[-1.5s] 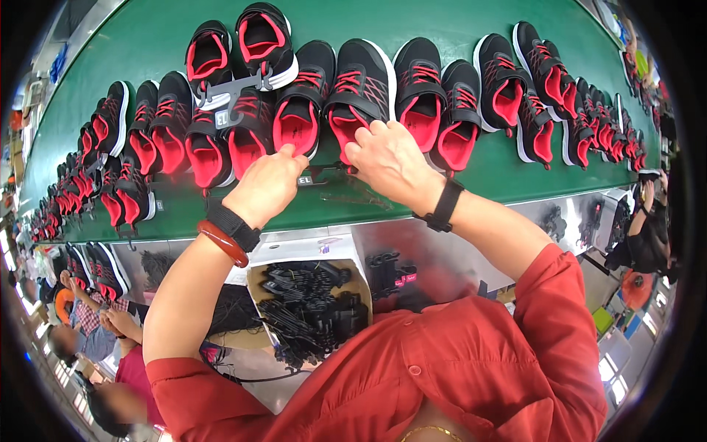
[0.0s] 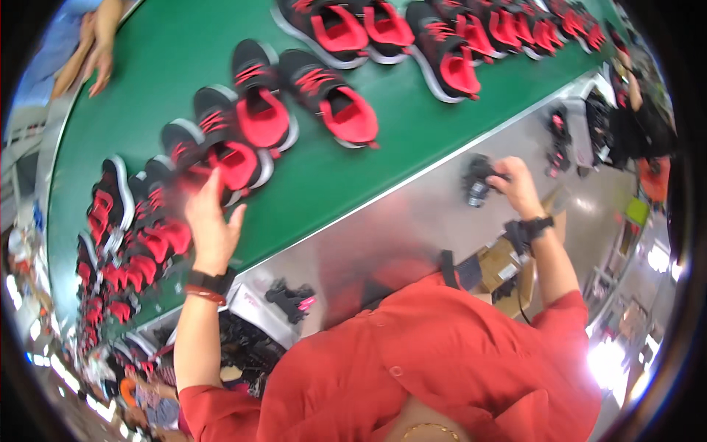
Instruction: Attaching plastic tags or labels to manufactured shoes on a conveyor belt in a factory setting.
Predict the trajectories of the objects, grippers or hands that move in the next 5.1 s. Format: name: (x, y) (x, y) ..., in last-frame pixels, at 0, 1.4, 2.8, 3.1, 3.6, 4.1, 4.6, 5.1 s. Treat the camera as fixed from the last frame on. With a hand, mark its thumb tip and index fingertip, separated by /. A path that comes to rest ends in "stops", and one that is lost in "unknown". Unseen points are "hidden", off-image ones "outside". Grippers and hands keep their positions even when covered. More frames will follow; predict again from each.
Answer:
black and pink sneaker: (261, 97) (212, 160) (172, 177) stops
black and pink sneaker: (329, 99) (250, 122) (202, 157) stops
black and pink sneaker: (323, 27) (323, 27) (323, 27) (246, 123) (254, 120) (255, 123) (252, 136) (252, 136)
black and pink sneaker: (381, 24) (381, 24) (381, 24) (381, 24) (381, 24) (381, 24) (300, 115) (298, 113)
black plastic hanger tag: (482, 179) (237, 220) hidden hidden (217, 231) stops
black plastic hanger tag: hidden hidden (506, 168) (511, 168) (316, 178) (295, 211) (291, 199) (293, 193)
left hand: (239, 208)/(217, 169) (231, 231)/(234, 214) (242, 162)/(247, 143) (270, 174)/(275, 158) (274, 174)/(275, 160) (288, 197)/(299, 166) (263, 215)/(277, 191) (266, 214)/(275, 194)
right hand: (491, 181)/(500, 171) (274, 179)/(260, 168) (515, 180)/(513, 157) (520, 175)/(524, 162) (333, 188)/(322, 166) (313, 190)/(300, 186) (332, 177)/(330, 166) (330, 176)/(328, 167)

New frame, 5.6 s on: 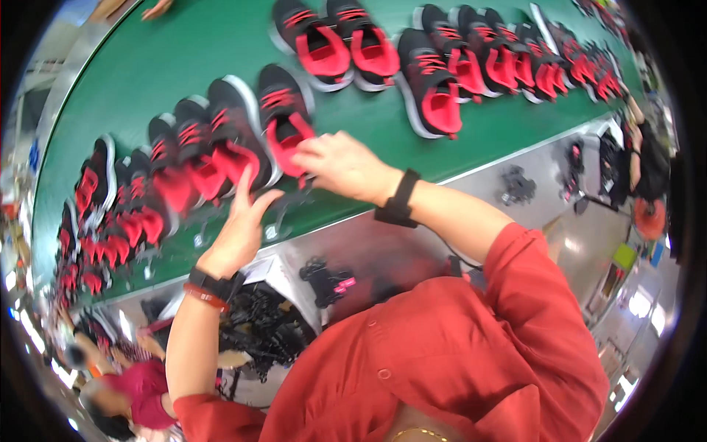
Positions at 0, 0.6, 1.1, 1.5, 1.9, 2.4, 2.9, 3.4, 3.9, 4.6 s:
black and pink sneaker: (287, 116) (268, 116) stops
black and pink sneaker: (312, 42) (292, 50) (310, 74) (306, 73) (302, 76) (301, 78) (295, 79) (296, 83) (292, 85) (256, 96)
black and pink sneaker: (365, 42) (365, 42) (365, 42) (365, 42) (365, 42) (365, 42) (339, 45) (340, 45) (336, 50) (297, 82)
black plastic hanger tag: hidden (512, 185) (518, 186) (431, 165) (344, 147) (328, 159) (328, 137) (335, 126) (327, 136) (282, 167)
left hand: (257, 218)/(276, 195) (290, 95)/(297, 66) (315, 125)/(324, 107) (316, 128)/(324, 114) (314, 130)/(322, 118) (313, 128)/(318, 119) (307, 151)/(329, 117) (307, 151)/(321, 124) (309, 155)/(324, 127) (368, 168)/(378, 138)
right hand: (314, 181)/(302, 165) (517, 203)/(521, 174) (523, 193)/(529, 176) (454, 166)/(448, 163) (355, 155)/(353, 158) (343, 164)/(345, 172) (376, 93)/(358, 73) (364, 105)/(363, 89) (350, 109)/(353, 104) (535, 170)/(539, 162)

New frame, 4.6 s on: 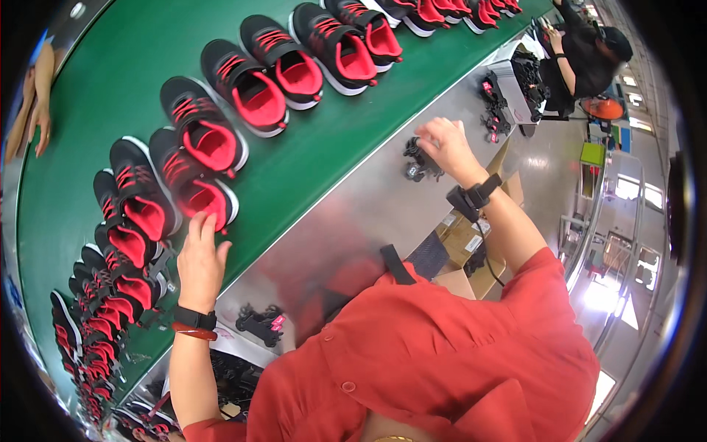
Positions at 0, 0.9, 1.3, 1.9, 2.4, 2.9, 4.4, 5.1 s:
black and pink sneaker: (193, 182) (192, 176) (191, 181) (175, 191) (177, 196) (179, 187) (168, 191) (168, 191)
black and pink sneaker: (204, 127) (204, 127) (204, 127) (194, 133) (188, 150) (196, 153) stops
black and pink sneaker: (245, 88) (245, 88) (245, 88) (245, 88) (245, 88) (245, 88) (232, 112) (226, 118)
black and pink sneaker: (282, 61) (282, 61) (282, 61) (282, 61) (282, 61) (282, 61) (282, 61) (264, 75)
black plastic hanger tag: (423, 155) (305, 213) (248, 243) (229, 220) (227, 221) (242, 227) hidden hidden
black plastic hanger tag: hidden hidden hidden hidden hidden hidden (284, 183) (277, 154)
left hand: (221, 244)/(213, 216) (225, 222)/(222, 212) (229, 226)/(226, 214) (216, 247)/(217, 219) (215, 245)/(218, 225) (212, 260)/(220, 225) (255, 164)/(255, 147) (259, 182)/(264, 153)
right hand: (420, 147)/(421, 136) (308, 198)/(309, 197) (257, 237)/(260, 236) (254, 148)/(236, 147) (239, 192)/(235, 184) (276, 169)/(257, 156) (294, 181)/(291, 183) (312, 114)/(306, 109)

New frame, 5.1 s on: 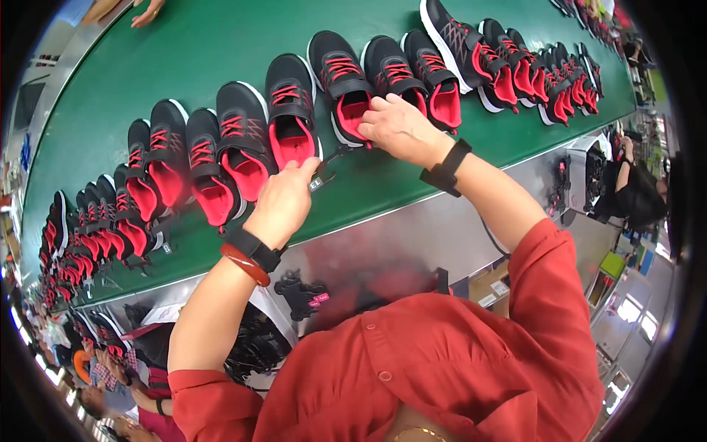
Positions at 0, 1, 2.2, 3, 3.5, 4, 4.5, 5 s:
black and pink sneaker: (342, 86) (339, 90) (332, 96) stops
black and pink sneaker: (394, 77) (394, 77) (397, 104) (376, 106) (371, 107) (370, 106) (382, 101) (382, 101)
black and pink sneaker: (433, 80) (433, 80) (433, 80) (433, 80) (419, 86) (410, 89) (392, 94) (392, 94)
black and pink sneaker: (462, 46) (462, 46) (462, 46) (462, 46) (462, 46) (462, 46) (462, 46) (457, 76)
black plastic hanger tag: (328, 168) (329, 181) hidden (321, 183) stops
black plastic hanger tag: hidden hidden (452, 179) (393, 173) (399, 162) (393, 175) (435, 173) hidden
left hand: (301, 186)/(315, 161) (302, 194)/(319, 170) (381, 161)/(387, 148) (371, 178)/(387, 151) (372, 178)/(385, 159) (372, 181)/(386, 159) (434, 114)/(458, 94) (435, 125)/(440, 114)
right hand: (374, 141)/(371, 134) (356, 150)/(351, 141) (466, 187)/(458, 187) (443, 140)/(439, 115) (428, 147)/(434, 133) (414, 147)/(412, 135) (527, 181)/(531, 178) (520, 203)/(528, 199)

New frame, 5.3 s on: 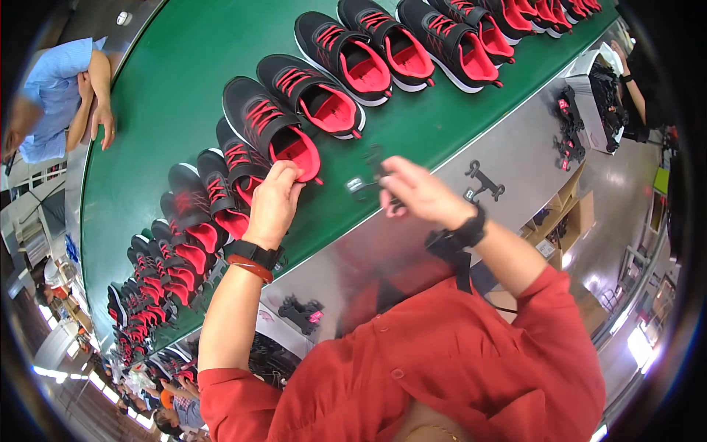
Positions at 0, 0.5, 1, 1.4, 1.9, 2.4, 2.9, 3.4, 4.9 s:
black and pink sneaker: (271, 129) (268, 131) (263, 136) (258, 140) (266, 138) (256, 138) (252, 156) stops
black and pink sneaker: (313, 96) (313, 96) (310, 100) (304, 105) (308, 93) (291, 101) (285, 120) stops
black and pink sneaker: (344, 59) (344, 59) (344, 59) (344, 59) (344, 59) (344, 59) (344, 59) (345, 64) (324, 77)
black and pink sneaker: (388, 44) (388, 44) (388, 44) (388, 44) (388, 44) (388, 44) (388, 44) (388, 44) (372, 58)
black plastic hanger tag: (372, 180) (329, 211) (322, 185) (316, 179) (324, 173) (306, 200) (313, 198) stops
black plastic hanger tag: (483, 182) (483, 182) (483, 182) (483, 182) (483, 182) (498, 171) (511, 162) (476, 155) (380, 130)
left hand: (301, 184)/(300, 172) (301, 191)/(310, 165) (294, 205)/(303, 170) (294, 205)/(305, 176) (303, 199)/(309, 174) (300, 209)/(304, 179) (294, 202)/(307, 168) (344, 119)/(342, 102) (350, 145)/(357, 133)
right hand: (385, 179)/(380, 179) (338, 203)/(332, 205) (371, 130)/(357, 125) (346, 150)/(342, 131) (340, 141)/(343, 139) (313, 153)/(317, 140) (506, 142)/(510, 134) (490, 167)/(496, 161) (412, 115)/(407, 108)

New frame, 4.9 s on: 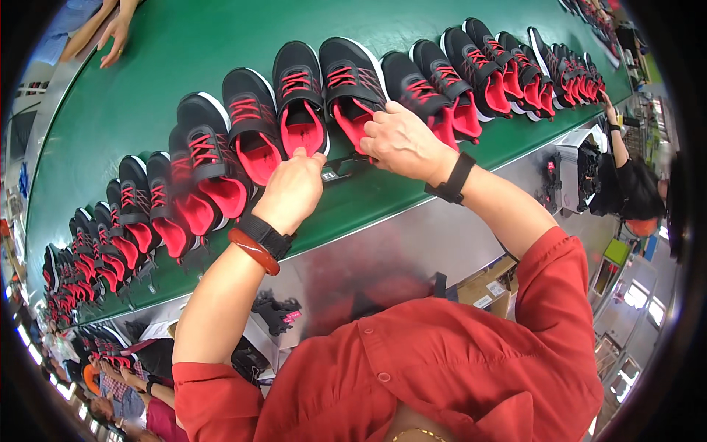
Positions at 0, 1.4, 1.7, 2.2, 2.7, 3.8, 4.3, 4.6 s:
black and pink sneaker: (300, 99) (289, 120) stops
black and pink sneaker: (355, 93) (336, 103) stops
black plastic hanger tag: (340, 168) (323, 190) stops
bundle of black plastic hanger tags: hidden hidden (203, 360) (208, 345) (250, 362) (423, 246) (433, 230) (435, 225)
left hand: (307, 175)/(317, 163) (195, 263)/(192, 235) (209, 362)/(193, 355) (224, 344)/(201, 344) (259, 365)/(236, 360) (395, 234)/(395, 222) (417, 232)/(410, 213) (414, 235)/(376, 228)
right hand: (377, 159)/(374, 150) (402, 160)/(392, 146) (405, 177)/(398, 174) (407, 200)/(402, 200) (397, 224)/(383, 207) (438, 262)/(435, 224) (443, 239)/(446, 202) (450, 236)/(457, 190)

